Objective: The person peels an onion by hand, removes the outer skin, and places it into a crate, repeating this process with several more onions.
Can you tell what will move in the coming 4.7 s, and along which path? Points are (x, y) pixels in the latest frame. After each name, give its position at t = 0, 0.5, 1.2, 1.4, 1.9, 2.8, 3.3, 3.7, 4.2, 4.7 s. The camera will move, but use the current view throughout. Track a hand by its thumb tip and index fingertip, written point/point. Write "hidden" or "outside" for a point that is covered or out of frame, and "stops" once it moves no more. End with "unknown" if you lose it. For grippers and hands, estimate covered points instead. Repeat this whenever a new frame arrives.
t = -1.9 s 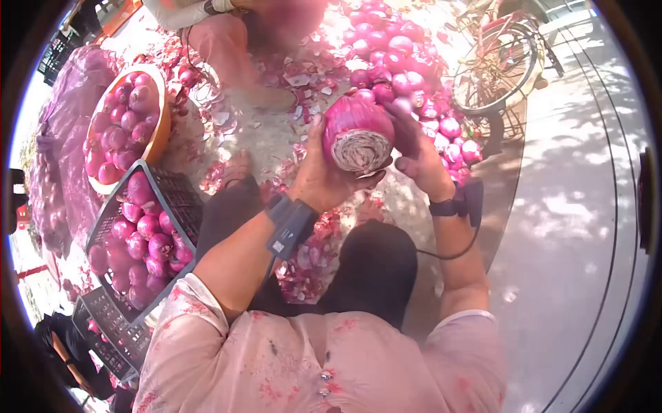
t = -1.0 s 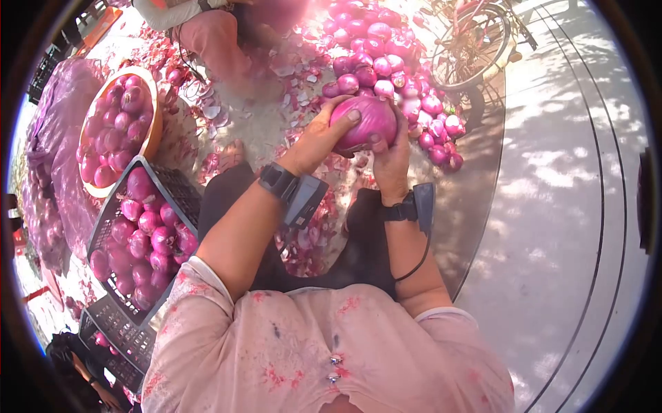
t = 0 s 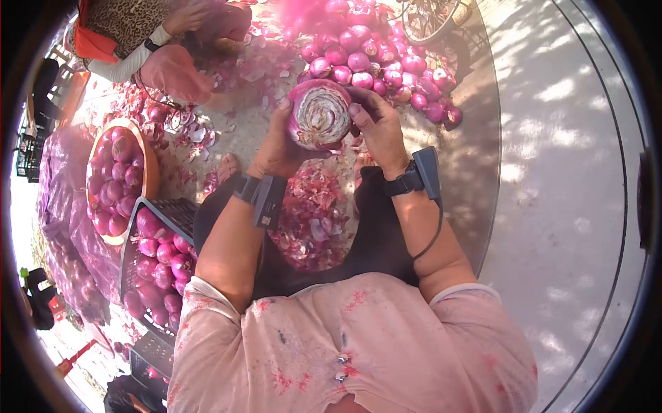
large red onion with pale cut end: (320, 115) (321, 119) (328, 121) (329, 123) (330, 123) (261, 156) (161, 301) (165, 319) (163, 308) (158, 292)
left hand: (286, 95)/(324, 97) (315, 106)/(327, 98) (323, 106)/(331, 101) (326, 111)/(325, 103) (334, 118)/(315, 109) (242, 150)/(258, 124) (149, 310)/(153, 296) (167, 318)/(158, 325) (175, 304)/(150, 306) (159, 291)/(146, 289)
right hand: (353, 104)/(347, 92) (352, 117)/(355, 102) (358, 117)/(361, 105) (361, 120)/(363, 108) (360, 119)/(361, 113) (352, 120)/(348, 127) (338, 137)/(340, 138) (333, 153)/(337, 153) (336, 160)/(340, 157) (332, 169)/(338, 165)

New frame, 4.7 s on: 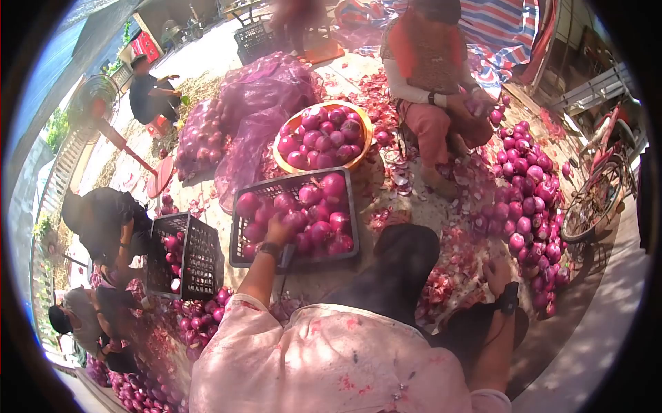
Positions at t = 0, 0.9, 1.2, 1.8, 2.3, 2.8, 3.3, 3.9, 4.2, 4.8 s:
smooth red onion: hidden (527, 253) (527, 253) (510, 245) (504, 252) (485, 235) (486, 233) (484, 254) (483, 247) (408, 161)
left hand: (296, 221)/(285, 210) (483, 243)/(482, 244) (494, 230)/(495, 231) (489, 234)/(487, 235) (492, 238)/(490, 239) (498, 224)/(489, 223) (501, 240)/(488, 219) (499, 243)/(489, 239) (498, 245)/(485, 233) (403, 150)/(395, 151)
right hand: (484, 266)/(488, 267) (554, 269)/(556, 266) (528, 243)/(532, 243) (508, 245)/(520, 242) (502, 252)/(512, 247) (485, 247)/(503, 221) (502, 229)/(496, 220) (500, 229)/(493, 232) (497, 230)/(492, 233) (482, 253)/(479, 256)

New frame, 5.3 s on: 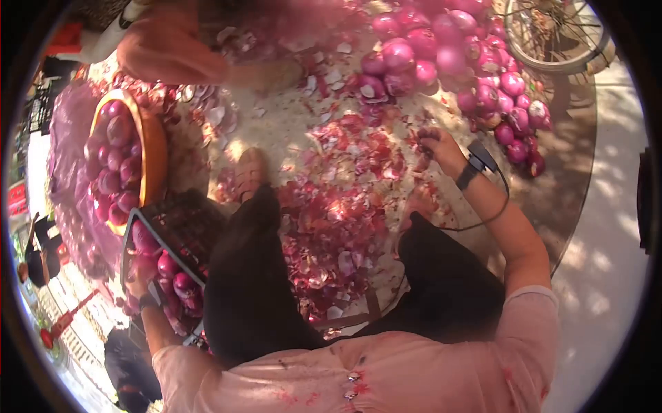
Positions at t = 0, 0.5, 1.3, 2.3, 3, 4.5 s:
round red onion: (400, 82) (397, 85) (330, 120) (296, 154) (298, 173) (142, 321)
red onion with loose skin: (371, 90) (371, 90) (371, 90) (360, 94) (303, 133) (411, 171)
left hand: (135, 268)/(125, 278) (204, 128)/(207, 104) (315, 118)/(330, 114) (286, 120)/(305, 131) (303, 139)/(322, 145) (149, 317)/(146, 326)
right hand: (421, 139)/(417, 135) (391, 95)/(400, 77) (327, 125)/(331, 93) (352, 99)/(363, 82) (314, 123)/(305, 116) (407, 181)/(402, 156)

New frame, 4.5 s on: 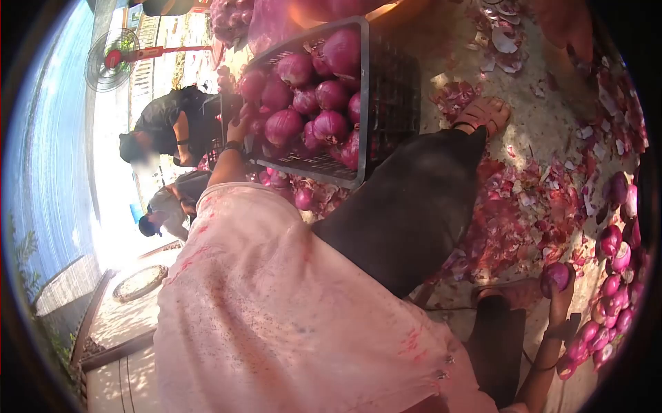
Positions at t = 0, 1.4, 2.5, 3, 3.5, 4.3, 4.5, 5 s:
red onion with loose skin: (556, 278) (581, 205) (570, 186) (517, 83) (263, 97) hidden hidden hidden
large glossy red onion: (610, 241) (610, 241) (610, 241) (610, 245) (574, 267) (549, 272) (543, 226) (557, 182)
left hand: (248, 112)/(235, 115) (561, 225)/(593, 187) (564, 202)/(579, 166) (516, 102)/(509, 49) (276, 104)/(259, 85) (427, 96)/(428, 53) (535, 241)/(573, 175) (570, 139)/(578, 168)
right hand: (551, 282)/(567, 263) (593, 234)/(598, 198) (582, 228)/(584, 223) (602, 251)/(618, 243) (574, 275)/(587, 260) (533, 301)/(571, 247) (519, 265)/(572, 197) (573, 222)/(600, 179)

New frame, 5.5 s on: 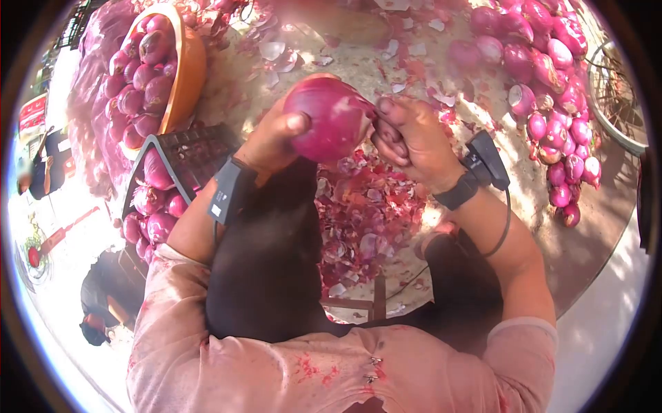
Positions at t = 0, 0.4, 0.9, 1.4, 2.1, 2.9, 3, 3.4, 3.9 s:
large glossy red onion: (327, 119) (180, 150) (175, 257) hidden hidden hidden hidden hidden hidden
oval red onion: (521, 99) (521, 99) (521, 99) (521, 99) (517, 113) (395, 107) (391, 108) (392, 116) (374, 103)
left hand: (302, 114)/(337, 82) (164, 161)/(182, 119) (186, 262)/(164, 251) (140, 186)/(141, 170) (411, 124)/(418, 112) (382, 80)/(399, 95) (380, 82)/(397, 97) (390, 89)/(405, 103) (370, 72)/(385, 88)
right hand: (384, 103)/(389, 137) (487, 141)/(489, 161) (481, 176)/(471, 176) (521, 123)/(534, 112) (510, 118)/(529, 102) (402, 119)/(401, 80) (404, 111)/(399, 82) (437, 68)/(412, 80) (463, 59)/(462, 44)

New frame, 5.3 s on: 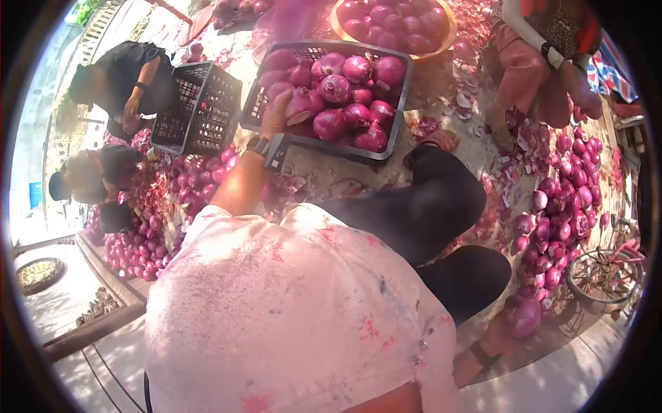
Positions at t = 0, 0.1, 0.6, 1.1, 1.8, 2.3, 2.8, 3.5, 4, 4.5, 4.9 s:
oval red onion: (284, 99) (277, 98) (254, 108) (254, 111) (254, 111) (254, 111) hidden hidden hidden hidden hidden
plump red onion: (521, 315) (517, 306) (475, 267) (441, 221) (354, 103) (364, 119) hidden hidden hidden hidden hidden
red onion with brownish end: hidden hidden hidden hidden hidden (512, 232) (512, 232) (512, 232) (513, 229) (533, 220) (554, 222)
left hand: (286, 90)/(296, 93) (260, 95)/(266, 98) (263, 115)/(241, 109) (395, 202)/(421, 175) (363, 122)/(348, 92) (381, 140)/(391, 124) (557, 207)/(564, 198) (543, 236)/(543, 234) (535, 227)/(532, 226) (541, 206)/(532, 204) (561, 205)/(560, 218)
right hand: (529, 320)/(536, 296) (532, 321)/(531, 285) (495, 279)/(483, 253) (450, 229)/(466, 196) (487, 268)/(498, 250) (503, 337)/(511, 333) (496, 365)/(501, 365) (543, 265)/(542, 263) (505, 233)/(520, 223) (528, 229)/(543, 215) (550, 236)/(566, 221)

